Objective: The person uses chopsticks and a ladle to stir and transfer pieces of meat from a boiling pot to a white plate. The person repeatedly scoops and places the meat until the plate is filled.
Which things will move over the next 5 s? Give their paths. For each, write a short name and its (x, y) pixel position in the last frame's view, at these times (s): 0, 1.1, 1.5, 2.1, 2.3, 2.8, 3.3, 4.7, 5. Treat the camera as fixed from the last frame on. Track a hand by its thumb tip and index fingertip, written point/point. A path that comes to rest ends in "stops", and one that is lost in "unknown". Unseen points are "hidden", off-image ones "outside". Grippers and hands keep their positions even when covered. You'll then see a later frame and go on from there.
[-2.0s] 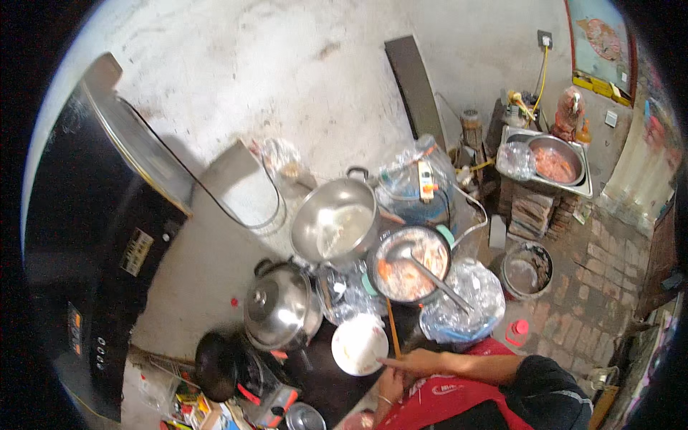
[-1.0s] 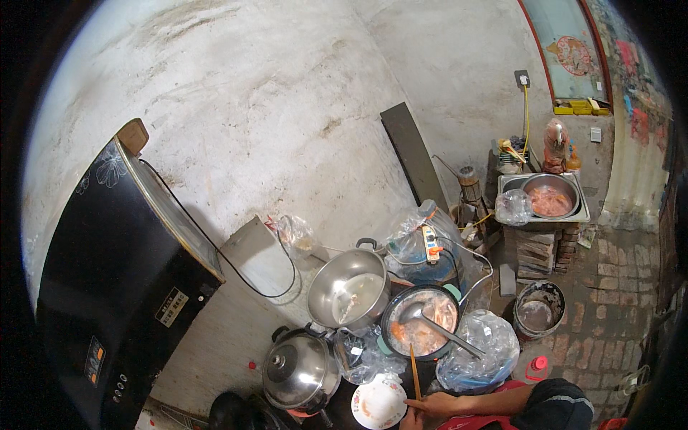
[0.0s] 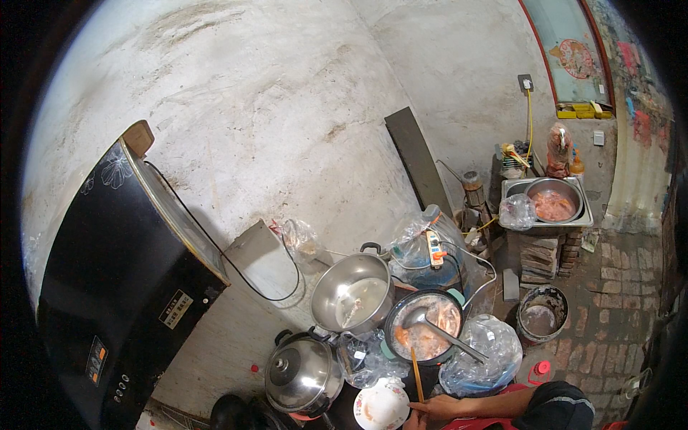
pair of wooden chopsticks: (417, 379) (420, 378) (423, 382) (436, 378) (438, 381) (415, 400) (425, 402) (417, 418) (415, 421)
clear plastic bag with white label: (372, 360) (372, 360) (372, 360) (372, 360) (372, 360) (372, 360) (369, 350) outside outside
left hand: (424, 414)/(418, 403) (428, 414)/(422, 403) (435, 415)/(425, 406) (447, 413)/(443, 411) (439, 416)/(437, 416) (379, 417)/(374, 415) (370, 358)/(371, 358) outside outside
right hand: (426, 413)/(409, 405) (427, 416)/(412, 406) (432, 418)/(414, 405) (447, 414)/(427, 405) (445, 413)/(436, 408) (418, 415)/(413, 413) (433, 417)/(435, 417) (433, 423)/(425, 420) (430, 425)/(423, 423)

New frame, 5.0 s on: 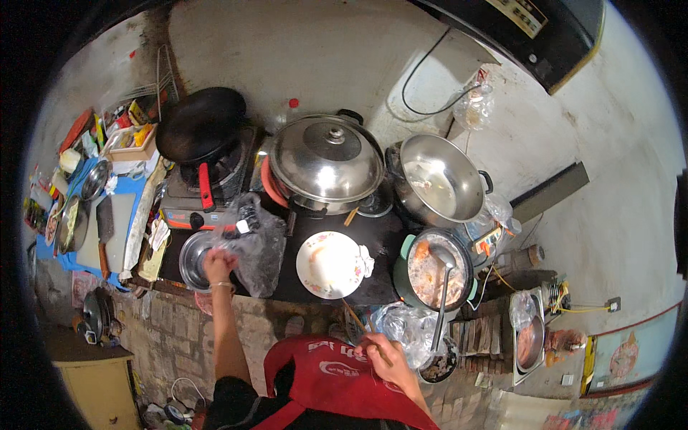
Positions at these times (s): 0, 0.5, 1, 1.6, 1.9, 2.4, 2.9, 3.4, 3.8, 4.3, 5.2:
pair of wooden chopsticks: (362, 328) (362, 320) (484, 330) (480, 326) (474, 307) (458, 273) (475, 291) (466, 276) (456, 275) (470, 293) (475, 285)
long metal ladle: (444, 293) (444, 293) (444, 293) (442, 290) (427, 278) (429, 286) (428, 281) (425, 281) (427, 280) (430, 285) (426, 276)
clear plastic bag with white label: (253, 245) (267, 224) stops
left hand: (220, 248)/(221, 250) (256, 219)/(250, 213) (303, 280)/(303, 281) (426, 321)/(420, 327) (401, 304)/(388, 314) (398, 306)/(382, 323) stops
right hand: (367, 346)/(365, 337) (369, 344)/(365, 327) (507, 360)/(499, 337) (491, 336)/(487, 331) (479, 308)/(475, 308) (465, 275)/(459, 276) (485, 292)/(480, 291) (471, 279)/(465, 279) (462, 277)/(455, 279) (480, 292)/(472, 292) (483, 287)/(476, 288)

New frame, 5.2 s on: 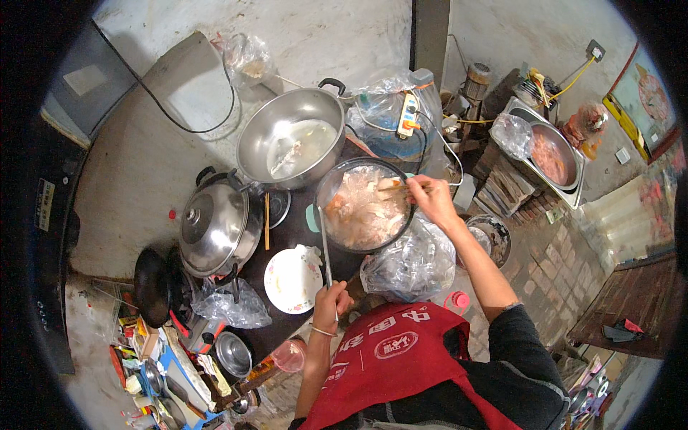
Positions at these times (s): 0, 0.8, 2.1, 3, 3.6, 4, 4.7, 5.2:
pair of wooden chopsticks: (402, 186) (357, 186) (375, 185) (374, 182) (415, 189) (390, 185) (408, 191) (372, 182)
right hand: (409, 181)/(408, 185) (360, 183)/(360, 184) (382, 178)/(381, 182) (381, 175)/(380, 180) (427, 176)/(422, 182) (390, 181)/(390, 183) (419, 178)/(415, 184) (380, 179)/(379, 181)

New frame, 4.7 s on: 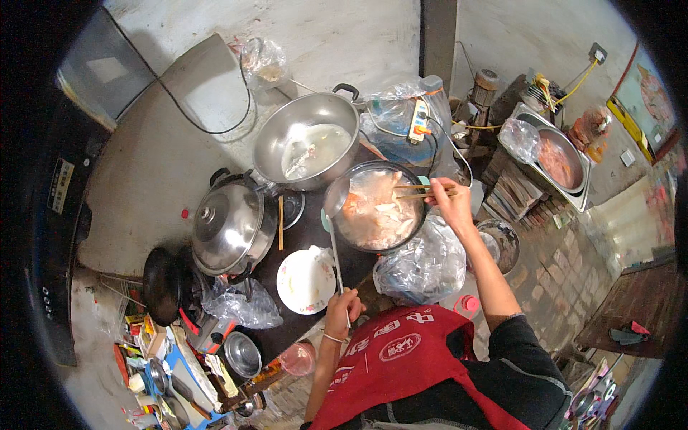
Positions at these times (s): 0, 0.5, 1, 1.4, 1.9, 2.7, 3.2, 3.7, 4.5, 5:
pair of wooden chopsticks: (423, 191) (388, 182) (411, 187) (403, 187) (397, 189) (378, 185) (435, 188) (380, 184) (402, 187) (397, 187)
long metal ladle: (335, 253) (337, 246) (337, 247) (344, 241) (340, 246) stops
right hand: (434, 180)/(429, 185) (396, 180)/(395, 182) (418, 177)/(416, 181) (409, 181)/(407, 185) (402, 181)/(402, 186) (389, 179)/(389, 183) (443, 179)/(439, 184) (389, 184)/(389, 185) (409, 180)/(406, 183) (403, 181)/(403, 185)

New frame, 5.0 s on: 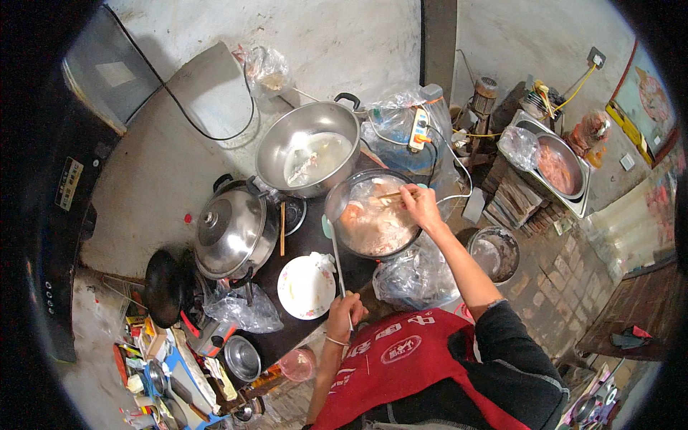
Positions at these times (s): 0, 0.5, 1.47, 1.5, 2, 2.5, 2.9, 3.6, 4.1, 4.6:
pair of wooden chopsticks: (396, 196) (408, 200) (413, 186) (409, 186) (386, 202) (420, 197) (377, 191) (429, 191) (379, 197) (409, 192)
right hand: (402, 190)/(401, 194) (415, 190)/(413, 194) (419, 183)/(418, 184) (414, 185)/(413, 185) (393, 201)/(393, 202) (427, 190)/(423, 194) (385, 193)/(384, 191) (435, 184)/(433, 187) (390, 189)/(388, 193) (417, 187)/(415, 189)

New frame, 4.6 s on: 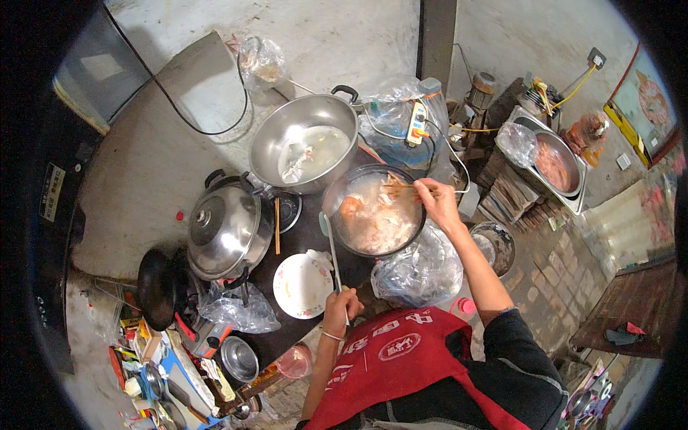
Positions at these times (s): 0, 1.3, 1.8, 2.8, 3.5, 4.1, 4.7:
pair of wooden chopsticks: (410, 188) (430, 187) (385, 198) (389, 199) (415, 196) (414, 193) (432, 195)
right hand: (418, 184)/(415, 186) (438, 178)/(434, 183) (392, 193)/(392, 195) (401, 194)/(400, 195) (420, 197)/(422, 195) (424, 185)/(422, 190) (457, 188)/(450, 193)

